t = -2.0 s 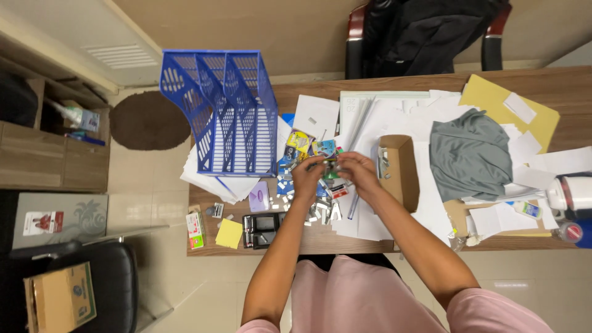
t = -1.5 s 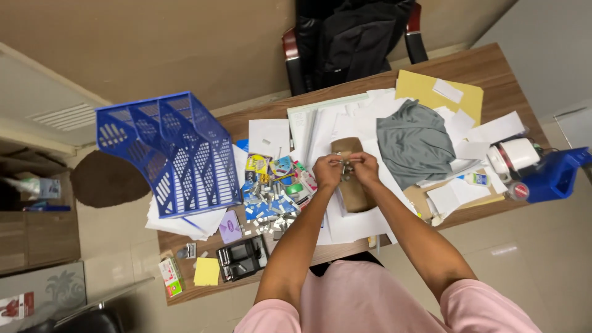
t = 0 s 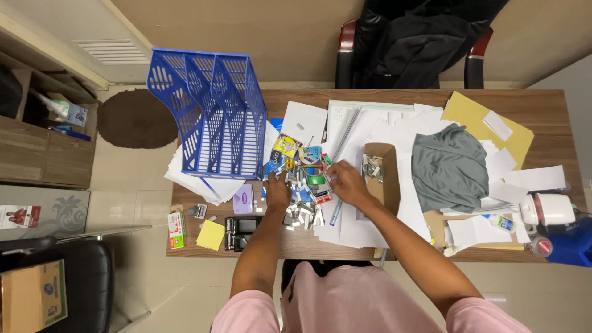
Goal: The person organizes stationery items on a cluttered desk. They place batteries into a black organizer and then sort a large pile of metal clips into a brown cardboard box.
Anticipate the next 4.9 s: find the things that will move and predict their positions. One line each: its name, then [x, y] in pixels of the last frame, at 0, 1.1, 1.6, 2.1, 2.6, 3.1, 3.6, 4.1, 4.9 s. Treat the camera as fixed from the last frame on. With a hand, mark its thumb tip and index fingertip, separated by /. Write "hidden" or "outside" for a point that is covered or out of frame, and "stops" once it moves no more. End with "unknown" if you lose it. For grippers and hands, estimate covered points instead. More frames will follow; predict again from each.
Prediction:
bunch of metal staple strips: hidden [293, 181] [290, 185] [294, 181] [378, 161] [376, 161] [364, 175] [372, 158] hidden
left hand: [287, 189]/[286, 170] [287, 184]/[283, 176] [278, 179]/[281, 179] [283, 174]/[288, 177] [370, 151]/[375, 154] [373, 163]/[370, 157] [365, 184]/[366, 172] [307, 241]/[303, 227] [294, 207]/[296, 200]
right hand: [334, 181]/[329, 174] [302, 198]/[298, 190] [307, 199]/[301, 192] [303, 184]/[304, 178] [385, 160]/[384, 155] [390, 164]/[387, 155] [366, 176]/[376, 145] [367, 162]/[373, 149] [308, 198]/[306, 192]

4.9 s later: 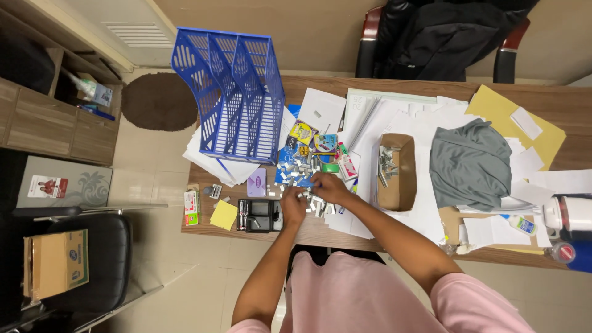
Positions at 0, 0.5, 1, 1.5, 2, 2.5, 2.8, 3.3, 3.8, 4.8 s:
bunch of metal staple strips: hidden [305, 179] [303, 182] [302, 178] [304, 177] [305, 172] [302, 173] [309, 164] [324, 153] [394, 152]
left hand: [301, 197]/[302, 190] [303, 191]/[296, 176] [302, 190]/[300, 183] [303, 187]/[299, 170] [301, 187]/[298, 178] [297, 175]/[297, 171] [290, 171]/[294, 168] [305, 159]/[305, 159] [321, 142]/[319, 140] [394, 155]/[395, 148]
right hand: [314, 188]/[313, 182] [315, 206]/[307, 188] [315, 193]/[310, 186] [308, 187]/[304, 163] [317, 184]/[309, 171] [311, 176]/[311, 168] [313, 173]/[310, 168] [311, 166]/[308, 158] [323, 173]/[320, 159] [377, 178]/[381, 153]

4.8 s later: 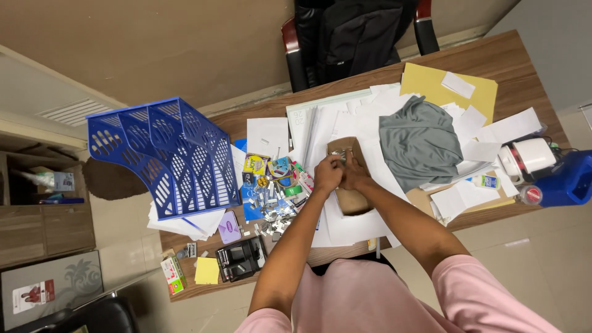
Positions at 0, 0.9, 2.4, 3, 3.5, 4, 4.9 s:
bunch of metal staple strips: hidden hidden [262, 194] [266, 192] [268, 191] [265, 195] [344, 158]
left hand: [340, 164]/[339, 156] [307, 177]/[306, 170] [270, 206]/[265, 196] [276, 207]/[270, 198] [273, 203]/[271, 200] [260, 203]/[260, 198] [313, 165]/[314, 158]
right hand: [336, 187]/[332, 162] [335, 167]/[332, 156] [277, 201]/[264, 190] [284, 201]/[272, 195] [285, 201]/[279, 197] [272, 198]/[273, 194] [337, 158]/[339, 156]

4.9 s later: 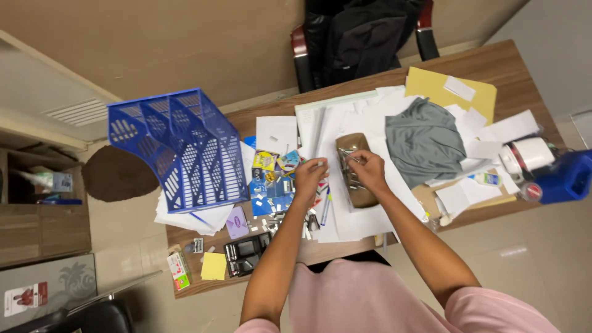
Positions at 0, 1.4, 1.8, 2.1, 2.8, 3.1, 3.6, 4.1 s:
bunch of metal staple strips: hidden hidden hidden hidden [258, 218] [265, 214] [275, 204] [286, 195]
left hand: [323, 166]/[325, 159] [260, 215]/[251, 197] [253, 208]/[256, 202] [257, 210]/[259, 204] [254, 214]/[254, 208] [260, 210]/[259, 211] [274, 204]/[266, 204] [269, 200]/[269, 203]
right hand: [348, 160]/[349, 157] [339, 168]/[339, 166] [306, 198]/[304, 197] [290, 214]/[289, 213] [273, 217]/[278, 203] [277, 211]/[278, 204] [278, 207]/[283, 200] [291, 195]/[295, 191]

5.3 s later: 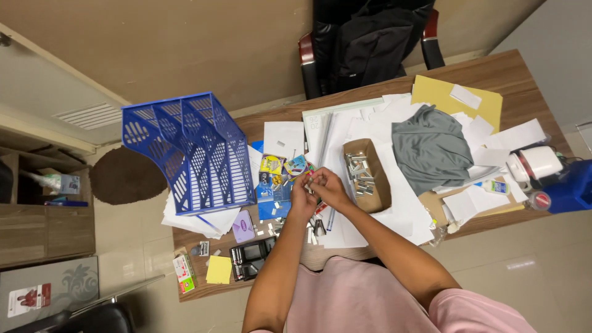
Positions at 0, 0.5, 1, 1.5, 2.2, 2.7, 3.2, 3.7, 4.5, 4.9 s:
bunch of metal staple strips: [310, 184] [353, 162] [360, 159] [360, 156] hidden hidden hidden hidden hidden hidden
long flat metal strip: hidden hidden hidden hidden hidden hidden hidden [289, 205] [292, 192] [318, 163]
left hand: [303, 174]/[309, 175] [346, 157]/[351, 156] [353, 151]/[357, 152] [301, 171]/[301, 166] [291, 201]/[292, 195] [293, 205]/[294, 195] [278, 213]/[278, 208] [275, 212]/[275, 209] [280, 194]/[283, 194] [293, 170]/[299, 168]
right hand: [310, 184]/[311, 179] [360, 159]/[361, 157] [366, 159]/[366, 153] [365, 160]/[362, 156] [337, 169]/[337, 167] [340, 175]/[340, 174] [318, 198]/[316, 195] [304, 208]/[303, 206] [301, 193]/[300, 189] [333, 170]/[331, 166]

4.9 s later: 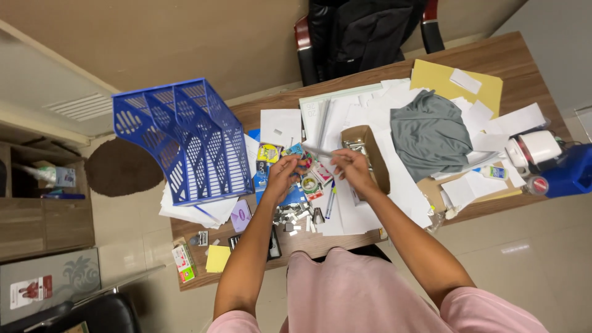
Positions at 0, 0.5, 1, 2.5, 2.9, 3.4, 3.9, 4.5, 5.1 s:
long flat metal strip: [319, 152] [361, 156] [349, 155] stops
bunch of metal staple strips: hidden hidden hidden [286, 207] [291, 183] [325, 160] [358, 156] [354, 150] hidden
left hand: [294, 159]/[300, 157] [300, 169]/[302, 164] [275, 203]/[277, 199] [280, 205]/[277, 206] [289, 193]/[287, 186] [329, 168]/[326, 156] [345, 161]/[343, 154] [268, 205]/[262, 194] [275, 206]/[266, 204]
right hand: [335, 159]/[333, 154] [371, 165]/[370, 158] [352, 165]/[358, 162] [301, 214]/[300, 210] [294, 188]/[296, 178] [329, 157]/[325, 149] [360, 154]/[358, 150] [352, 155]/[351, 151] [305, 204]/[300, 201]

